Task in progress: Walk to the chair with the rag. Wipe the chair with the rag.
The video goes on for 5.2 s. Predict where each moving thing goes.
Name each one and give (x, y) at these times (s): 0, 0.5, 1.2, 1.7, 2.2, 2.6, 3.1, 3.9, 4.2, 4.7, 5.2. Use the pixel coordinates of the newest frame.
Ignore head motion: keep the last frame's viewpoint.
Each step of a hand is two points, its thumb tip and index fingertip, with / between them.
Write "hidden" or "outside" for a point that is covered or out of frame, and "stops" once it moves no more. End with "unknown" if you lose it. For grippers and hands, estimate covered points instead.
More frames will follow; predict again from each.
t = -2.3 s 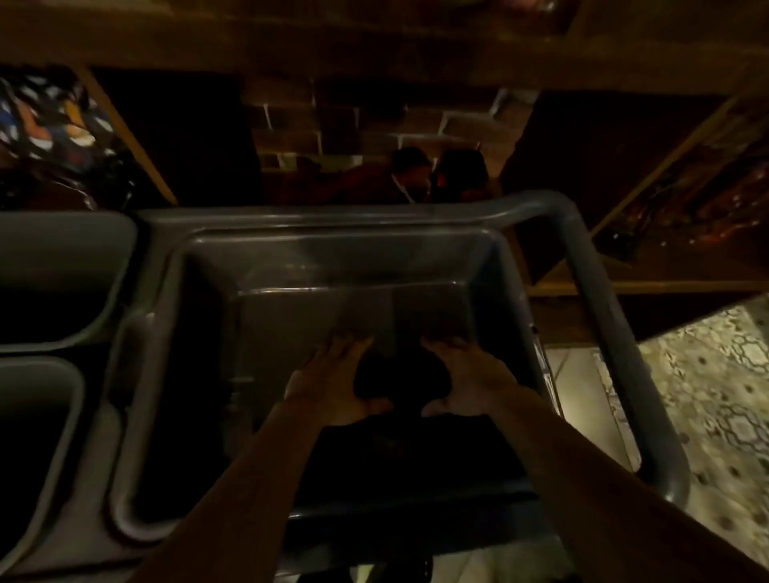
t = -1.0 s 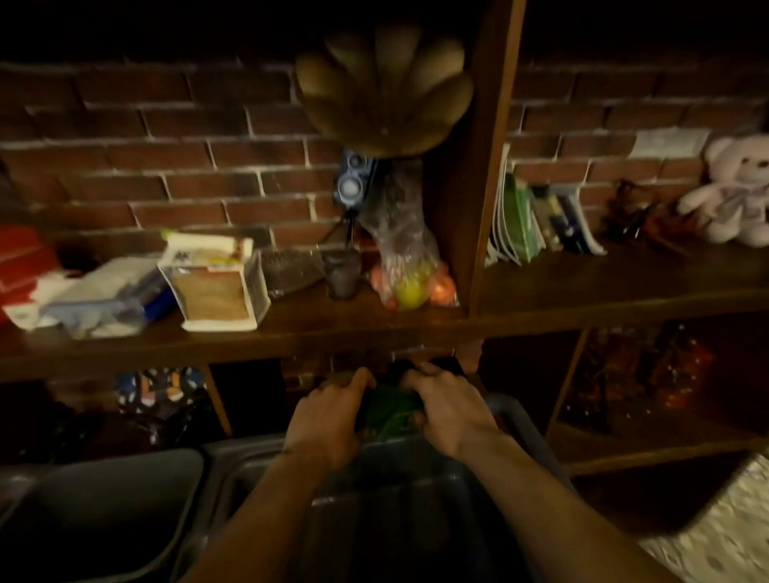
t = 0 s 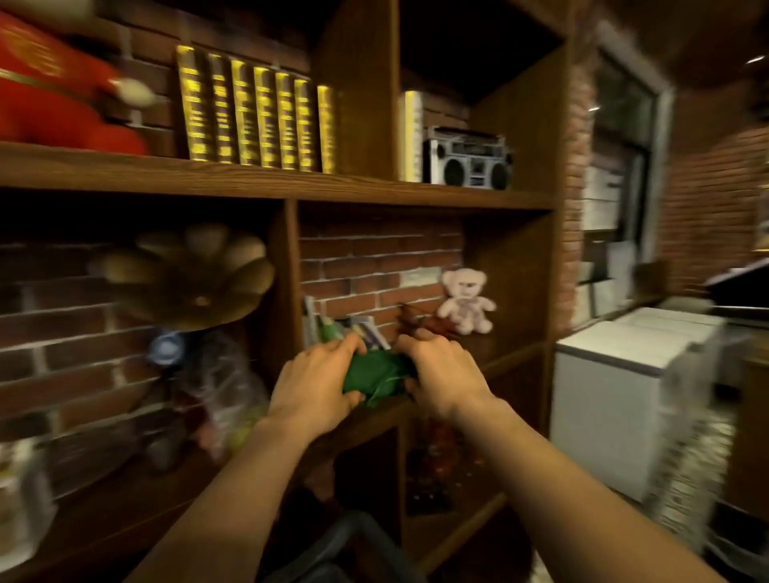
green cloth rag: (379, 374) (725, 394) outside outside outside outside outside outside outside outside outside
left hand: (365, 395)/(362, 352) (699, 412)/(711, 366) outside outside outside outside outside outside outside outside outside
right hand: (409, 378)/(394, 350) (759, 410)/(743, 371) outside outside outside outside outside outside outside outside outside

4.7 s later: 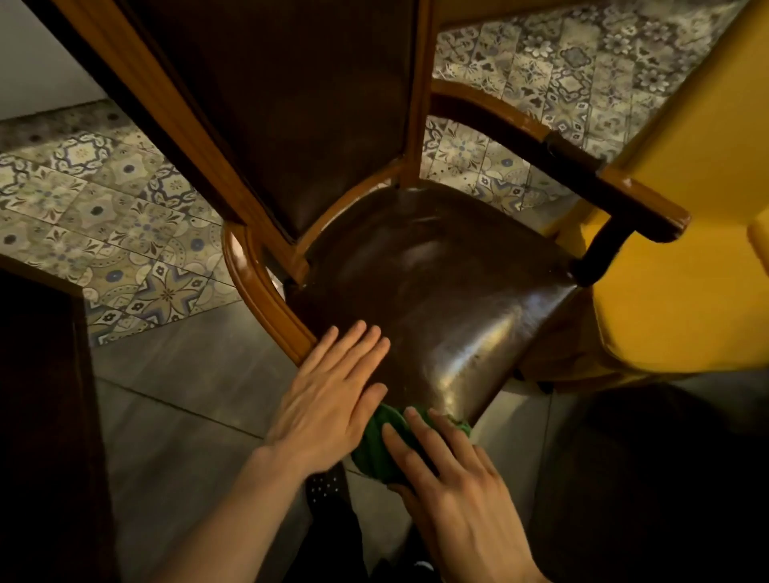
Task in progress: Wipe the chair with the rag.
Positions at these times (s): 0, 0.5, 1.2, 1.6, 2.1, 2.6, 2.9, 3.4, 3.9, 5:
green cloth rag: (399, 442) (406, 467) (393, 462) (392, 447) (481, 445) outside outside (565, 55) (514, 79) (546, 116)
left hand: (382, 378)/(385, 338) (380, 383)/(386, 343) (380, 384)/(387, 346) (393, 377)/(406, 339) (472, 469)/(491, 394) outside outside (548, 80)/(591, 15) (502, 65)/(509, 43) (499, 85)/(497, 68)
right hand: (394, 511)/(387, 437) (408, 523)/(395, 452) (404, 505)/(390, 441) (404, 501)/(388, 419) (479, 488)/(496, 426) unknown

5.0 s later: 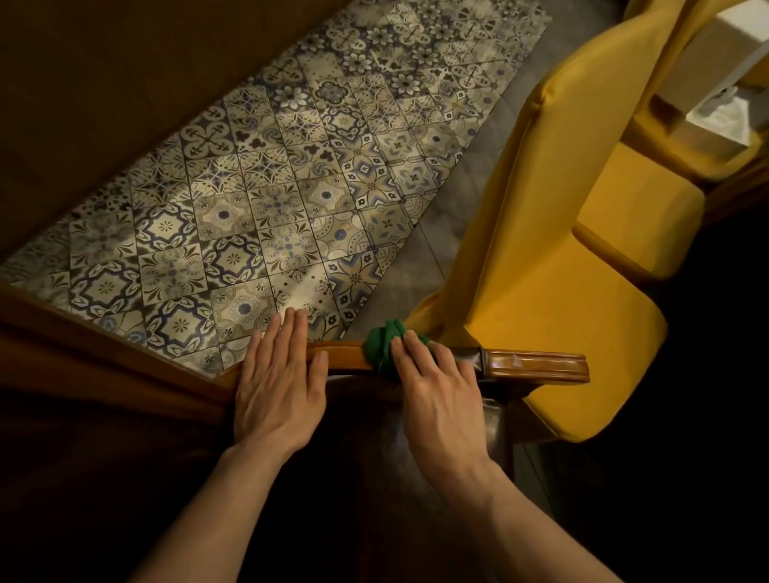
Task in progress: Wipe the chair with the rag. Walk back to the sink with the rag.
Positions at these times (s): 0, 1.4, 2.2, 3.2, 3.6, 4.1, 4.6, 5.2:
green cloth rag: (394, 346) (553, 355) (524, 356) (628, 391) outside hidden hidden hidden
left hand: (318, 351)/(297, 307) (494, 375)/(476, 325) (478, 386)/(477, 323) (546, 390)/(620, 348) outside unknown
right hand: (411, 388)/(398, 335) (565, 400)/(553, 349) (509, 395)/(506, 347) (647, 440)/(643, 351) outside unknown

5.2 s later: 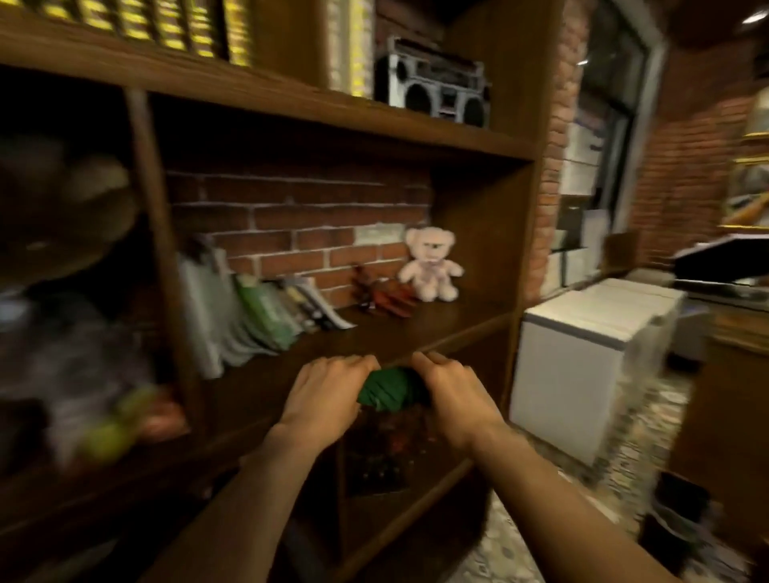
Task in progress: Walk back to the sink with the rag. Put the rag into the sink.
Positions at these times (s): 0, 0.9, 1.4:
green cloth rag: (392, 388) outside outside
left hand: (353, 401)/(378, 374) outside/(12, 582) outside
right hand: (419, 403)/(402, 364) outside/(42, 565) outside

